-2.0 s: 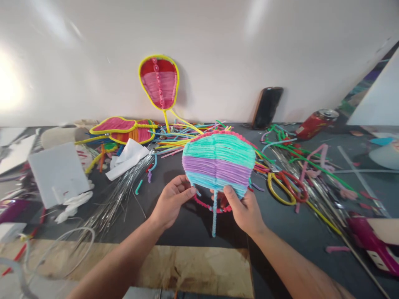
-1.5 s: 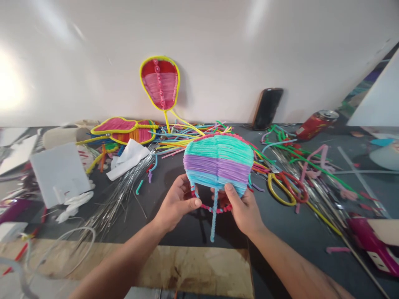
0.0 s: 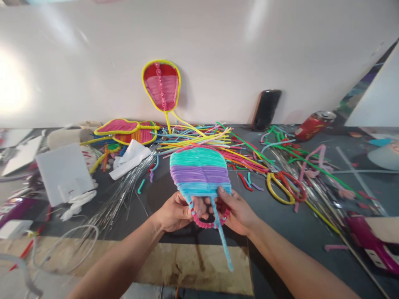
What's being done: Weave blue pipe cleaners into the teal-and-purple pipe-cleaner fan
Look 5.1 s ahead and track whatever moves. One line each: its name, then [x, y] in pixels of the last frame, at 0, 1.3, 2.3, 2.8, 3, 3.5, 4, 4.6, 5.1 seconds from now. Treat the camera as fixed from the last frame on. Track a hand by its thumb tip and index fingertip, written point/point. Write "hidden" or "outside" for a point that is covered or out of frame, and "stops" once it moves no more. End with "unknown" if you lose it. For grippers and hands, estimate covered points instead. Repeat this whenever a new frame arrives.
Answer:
teal-and-purple pipe-cleaner fan: [201, 177] [212, 169] [203, 197] stops
light blue pipe cleaner: hidden hidden hidden hidden hidden [176, 120] [174, 132] [256, 186] [237, 185]
left hand: [194, 214]/[195, 214] [198, 194]/[196, 198] [167, 163]/[166, 166] [180, 136]/[184, 135] [180, 134]/[182, 137] [159, 110]/[161, 110] [157, 130]/[156, 135] [211, 192]/[214, 197] [178, 180]/[175, 164]
right hand: [218, 188]/[214, 199] [224, 182]/[219, 186] [234, 176]/[226, 179] [228, 176]/[222, 181] [228, 176]/[222, 181] [229, 177]/[223, 182] [228, 180]/[223, 184] [225, 195]/[214, 188] [231, 183]/[228, 173]

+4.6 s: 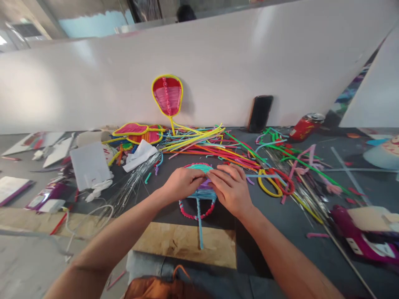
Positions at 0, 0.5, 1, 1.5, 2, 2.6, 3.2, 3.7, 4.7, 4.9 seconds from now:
teal-and-purple pipe-cleaner fan: [201, 185] [201, 185] [198, 181] [204, 172] [201, 173] [204, 175] [204, 175] [205, 176] [200, 180] [200, 180]
light blue pipe cleaner: [240, 175] [229, 178] [226, 175] [230, 178] [221, 185] [211, 193] [212, 193] [213, 194] [236, 164] [236, 163]
left hand: [203, 181]/[206, 185] [178, 172]/[176, 160] [182, 168]/[179, 159] [192, 183]/[197, 180] [195, 183]/[195, 181] [198, 187]/[197, 182] [197, 185]/[196, 182] [198, 186]/[195, 185] [213, 169]/[211, 157] [216, 171]/[210, 158]
right hand: [214, 182]/[205, 176] [223, 176]/[221, 168] [217, 174]/[217, 173] [223, 168]/[225, 173] unknown

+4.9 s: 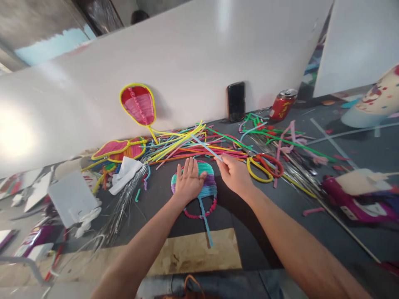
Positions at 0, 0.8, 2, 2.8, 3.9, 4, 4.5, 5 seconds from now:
light blue pipe cleaner: [221, 160] [222, 162] [224, 163] [222, 160] [211, 184] [220, 183] [212, 194] [209, 187]
left hand: [205, 173]/[197, 160] [206, 179]/[202, 165] [215, 192]/[209, 170] [176, 172]/[175, 163] [166, 196]/[167, 194] [166, 197]/[169, 198] [169, 201]/[171, 202] [166, 196]/[170, 199]
right hand: [219, 161]/[215, 162] [218, 162]/[214, 163] [221, 163]/[217, 163] [225, 163]/[219, 160] [207, 184]/[203, 184] [207, 187]/[205, 189] [195, 198]/[193, 199] [200, 188]/[198, 186]

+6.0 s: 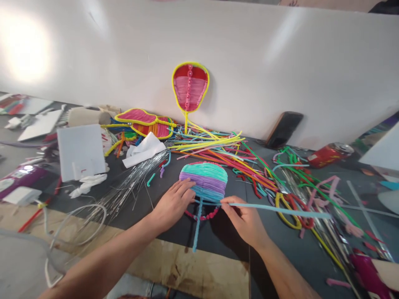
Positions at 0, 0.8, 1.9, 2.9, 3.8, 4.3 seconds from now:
light blue pipe cleaner: [262, 207] [224, 210] [214, 199] [213, 195] stops
left hand: [192, 197]/[192, 199] [194, 194]/[192, 197] [189, 186]/[190, 190] [192, 191]/[194, 191] [199, 191]/[201, 192] [199, 190]/[200, 191]
right hand: [224, 204]/[220, 205] [220, 208]/[217, 212] [226, 201]/[223, 201] [227, 196]/[224, 197] [224, 198]/[220, 200] [220, 196]/[216, 198]

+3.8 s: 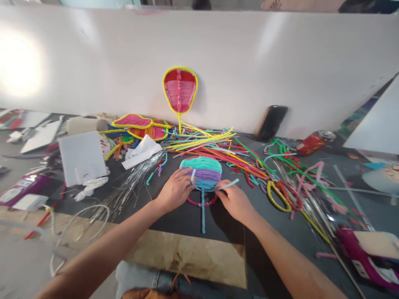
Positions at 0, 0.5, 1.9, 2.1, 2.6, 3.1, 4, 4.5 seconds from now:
right hand: [217, 190]/[214, 192] [214, 188]/[211, 191] [207, 191]/[207, 194] [207, 191]/[207, 195] [206, 191]/[206, 194] [207, 191]/[206, 193] [208, 189]/[206, 192] [204, 189]/[202, 191]

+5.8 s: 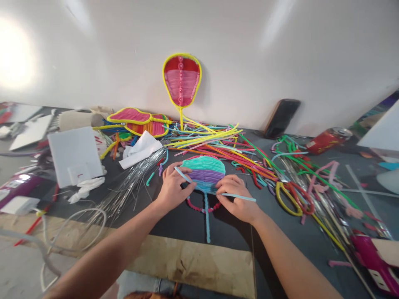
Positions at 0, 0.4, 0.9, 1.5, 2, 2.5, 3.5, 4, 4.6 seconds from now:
light blue pipe cleaner: [209, 192] [209, 193] [212, 193] [205, 188] [204, 188] [204, 188] [203, 186] [200, 189] [200, 188]
left hand: [195, 183]/[192, 185] [187, 180]/[186, 175] [204, 208]/[216, 200] [196, 201]/[206, 192] [198, 201]/[206, 191] [198, 202]/[208, 192] [188, 196]/[199, 190] [181, 188]/[183, 189] [178, 187]/[179, 190]
right hand: [219, 193]/[219, 198] [218, 197]/[219, 199] [219, 195]/[219, 198] [248, 176]/[244, 169] [226, 192]/[223, 194] [228, 192]/[225, 194] [211, 200]/[206, 191] [207, 206]/[202, 195] [206, 205]/[202, 195]

